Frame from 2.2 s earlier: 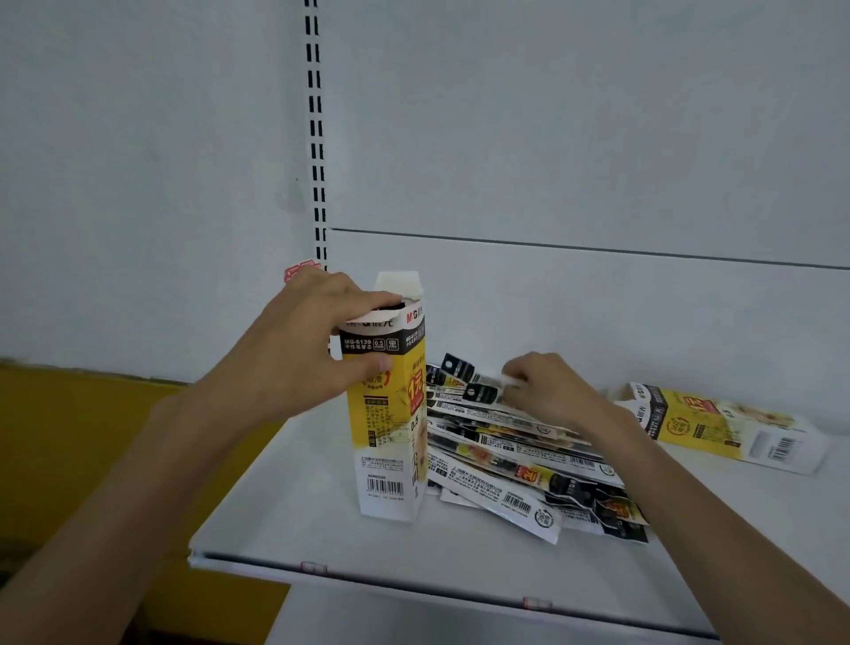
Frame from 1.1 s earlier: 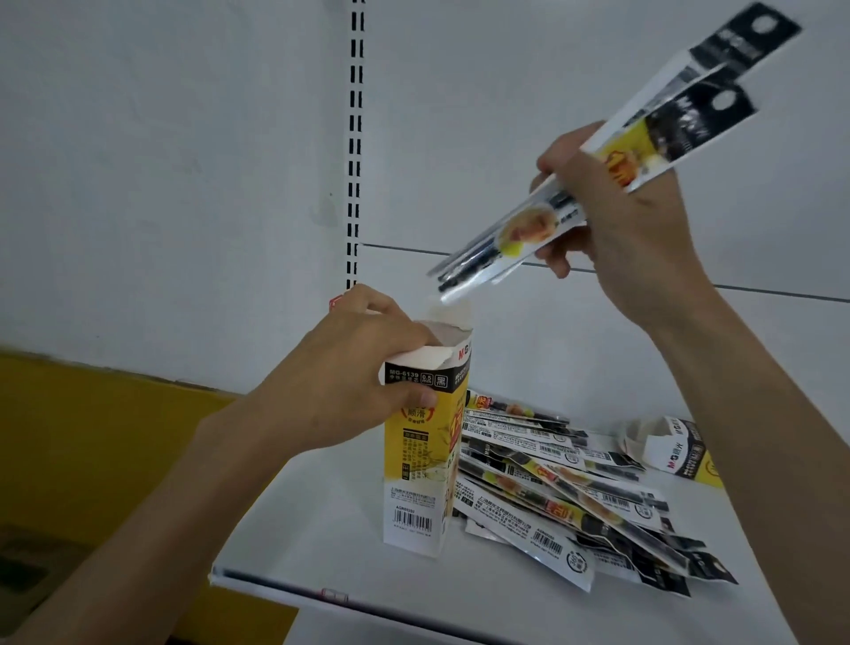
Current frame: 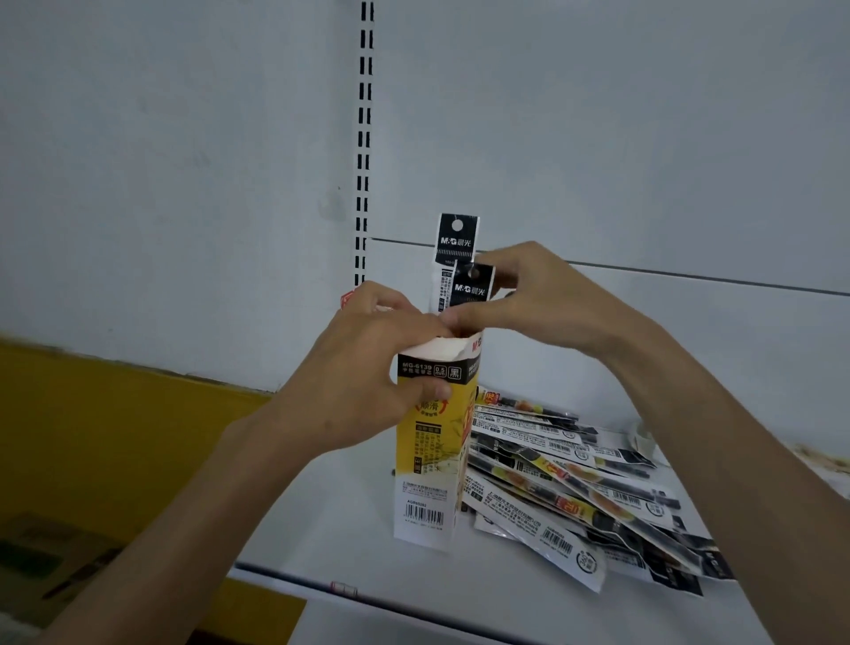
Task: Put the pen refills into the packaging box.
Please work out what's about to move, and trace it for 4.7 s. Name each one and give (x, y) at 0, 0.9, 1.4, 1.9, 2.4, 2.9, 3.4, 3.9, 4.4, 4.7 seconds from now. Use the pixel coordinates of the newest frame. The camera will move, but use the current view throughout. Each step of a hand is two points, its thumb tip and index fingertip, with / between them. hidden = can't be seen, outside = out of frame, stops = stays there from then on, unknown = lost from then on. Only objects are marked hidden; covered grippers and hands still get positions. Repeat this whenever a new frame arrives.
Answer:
bunch of packaged pen refills: (458, 306) (437, 320) hidden hidden hidden hidden hidden hidden hidden hidden
bunch of packaged pen refills: (608, 507) (608, 507) (608, 507) (619, 497) (578, 391) (646, 184) (541, 205) (487, 244) (485, 271) (472, 302)
left hand: (450, 381)/(466, 323) (459, 383)/(451, 307) (460, 383)/(466, 303) (457, 379)/(463, 316) (457, 383)/(463, 327) (458, 387)/(465, 326) (467, 388)/(485, 338) (457, 389)/(474, 345) (459, 396)/(474, 343) (472, 405)/(485, 315)
right hand: (435, 317)/(441, 303) (450, 308)/(483, 345) (532, 416)/(543, 404) (540, 478)/(542, 455) (547, 365)/(544, 380) (606, 133)/(561, 191) (480, 201)/(486, 238) (430, 265)/(457, 297) (449, 242)/(452, 246) (438, 304)/(458, 314)

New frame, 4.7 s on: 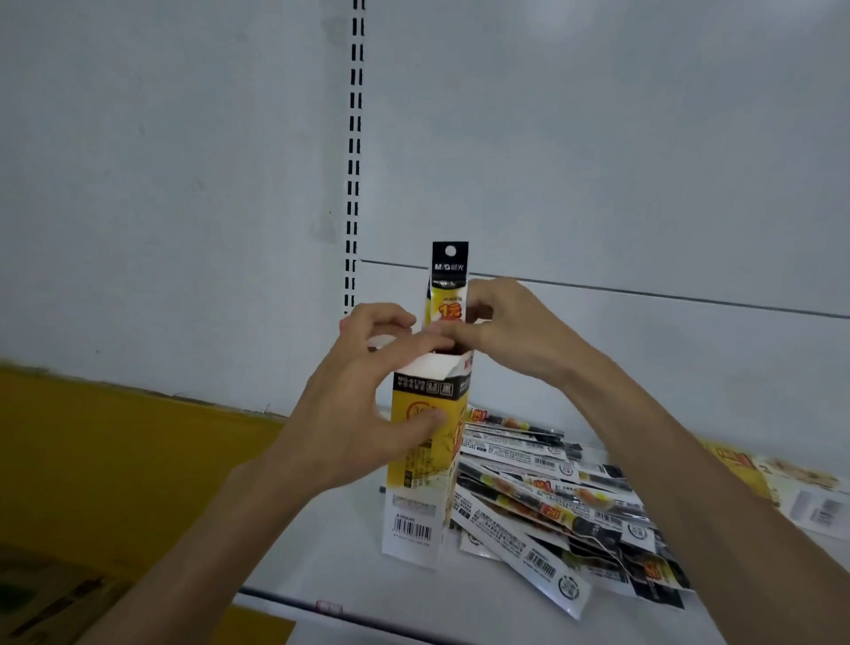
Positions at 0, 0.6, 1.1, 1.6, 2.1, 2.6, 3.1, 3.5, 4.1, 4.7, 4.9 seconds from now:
yellow and white refill box: (425, 455) (422, 441) (423, 445) (430, 443) (422, 440) (427, 432) (665, 406) (791, 534) (798, 517) stops
yellow and white refill box: (760, 481) (760, 481) (760, 481) (760, 481) (760, 481) (760, 481) (760, 481) (760, 481) (743, 454) (702, 389) (588, 366)
bunch of packaged pen refills: (448, 319) (435, 315) (440, 333) (452, 334) (430, 337) hidden hidden hidden hidden hidden hidden
left hand: (454, 418)/(465, 332) (461, 441)/(373, 325) (463, 441)/(381, 322) (467, 437)/(389, 321) (459, 434)/(378, 320) (471, 422)/(422, 330) (644, 379)/(527, 264) (771, 575)/(742, 532) (750, 541)/(749, 478) (717, 405)/(633, 326) (603, 363)/(538, 288)
right hand: (422, 322)/(441, 332) (430, 308)/(441, 322) (433, 330)/(433, 365) (439, 327)/(435, 338) (445, 313)/(433, 334) (453, 323)/(434, 341) (695, 468)/(673, 380) outside/(811, 497) (797, 472)/(768, 426) (720, 437)/(751, 391) (605, 441)/(614, 354)

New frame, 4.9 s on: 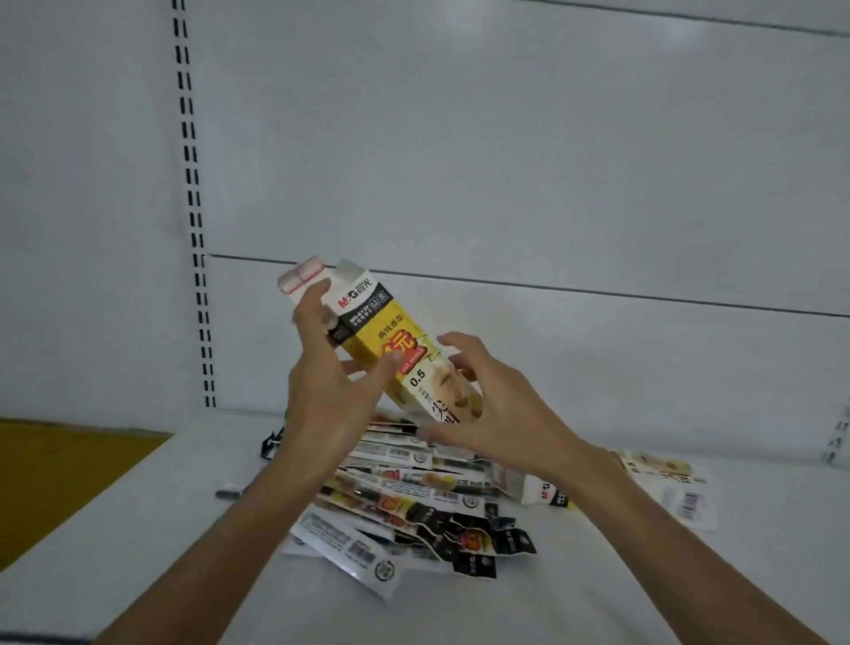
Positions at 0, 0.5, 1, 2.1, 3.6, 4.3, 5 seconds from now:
yellow and white refill box: (402, 352) (187, 428) (164, 426) (115, 427) (174, 437) stops
packaged pen refill: hidden hidden hidden (369, 412) (162, 319) (163, 328) (153, 324)
bunch of packaged pen refills: hidden hidden hidden hidden hidden (353, 426) (337, 342)
left hand: (406, 348)/(339, 275) (212, 384)/(179, 300) (207, 362)/(139, 282) (203, 391)/(204, 357) (165, 339)/(151, 286) (194, 369)/(163, 325) (201, 370)/(167, 312)
right hand: (410, 425)/(428, 339) (199, 383)/(231, 307) (250, 383)/(192, 331) (364, 418)/(380, 407) (164, 260)/(165, 278) (344, 420)/(345, 419) (341, 329)/(334, 357)

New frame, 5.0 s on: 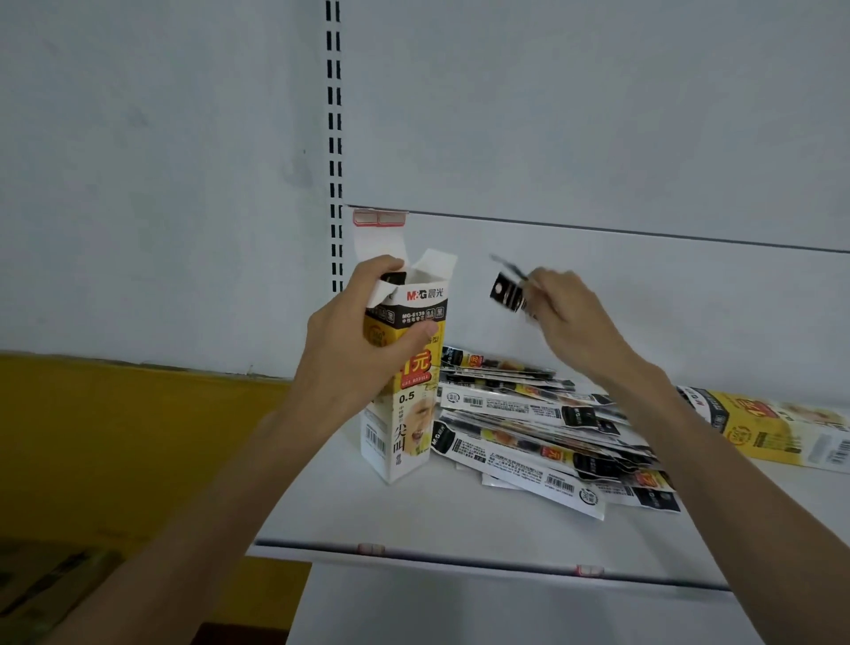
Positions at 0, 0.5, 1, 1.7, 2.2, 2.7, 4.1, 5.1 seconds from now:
bunch of packaged pen refills: (525, 295) (524, 110) (486, 144) (411, 279) hidden hidden hidden hidden
bunch of packaged pen refills: hidden hidden hidden hidden (511, 386) (540, 386) (480, 122) hidden
left hand: (436, 321)/(409, 266) (441, 324)/(407, 277) (440, 326)/(405, 276) (442, 329)/(417, 284) (436, 325)/(405, 282) (437, 326)/(404, 282) (429, 321)/(418, 290) (419, 313)/(410, 277)
right hand: (525, 282)/(525, 310) (539, 32)/(505, 86) (474, 100)/(463, 124) (506, 367)/(487, 350) (517, 402)/(498, 377) (534, 391)/(536, 386) (454, 154)/(449, 154) (512, 328)/(497, 312)

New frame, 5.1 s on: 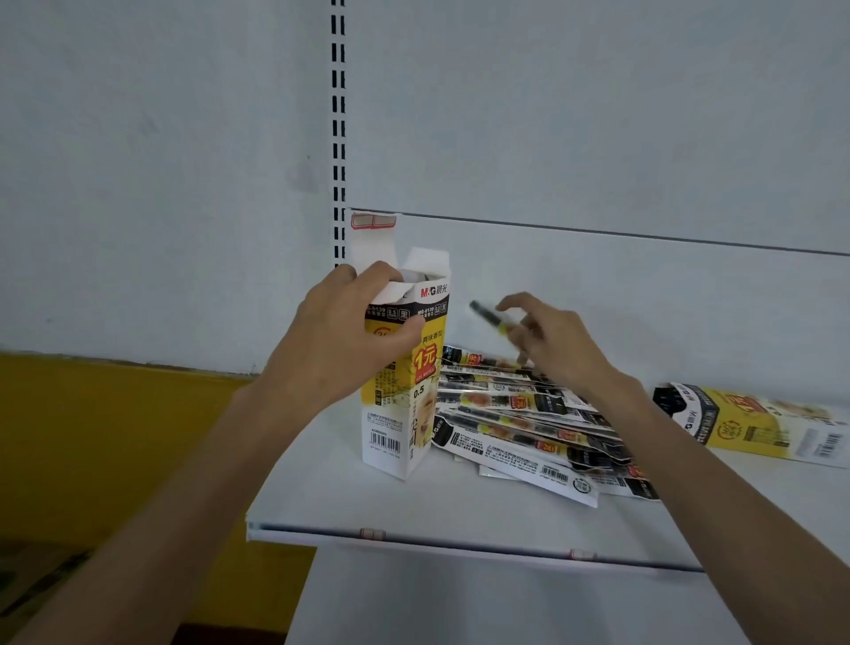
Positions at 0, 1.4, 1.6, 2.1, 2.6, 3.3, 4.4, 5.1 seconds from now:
bunch of packaged pen refills: (518, 332) (533, 214) (567, 146) (527, 147) (465, 189) (424, 265) hidden hidden
left hand: (420, 309)/(412, 275) (423, 313)/(412, 273) (427, 317)/(428, 261) (435, 322)/(445, 291) (429, 318)/(427, 277) (432, 323)/(421, 241) (423, 318)/(414, 282) (424, 317)/(414, 281)
right hand: (509, 327)/(495, 311) (490, 224)/(509, 194) (527, 123)/(502, 175) (476, 117)/(479, 155) (412, 195)/(419, 244) (438, 221)/(437, 220) (483, 375)/(482, 383) (487, 365)/(496, 376)

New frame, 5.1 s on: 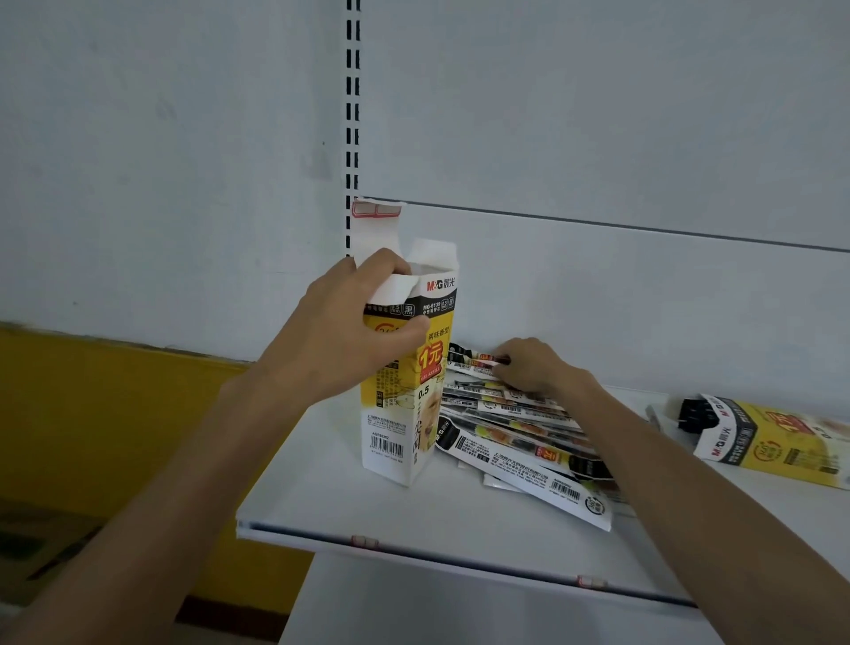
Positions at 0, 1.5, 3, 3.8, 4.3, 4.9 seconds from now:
bunch of packaged pen refills: (502, 364) (513, 94) (430, 272) hidden hidden hidden
bunch of packaged pen refills: hidden hidden hidden (531, 339) (524, 333) (563, 284)
left hand: (429, 314)/(419, 275) (436, 324)/(432, 291) (432, 318)/(440, 246) (438, 321)/(431, 282) (434, 316)/(427, 282) (436, 320)/(450, 266)
right hand: (502, 365)/(510, 377) (489, 104)/(453, 127) (455, 264)/(437, 273) (527, 354)/(525, 351) (508, 338)/(514, 353) (515, 273)/(525, 272)

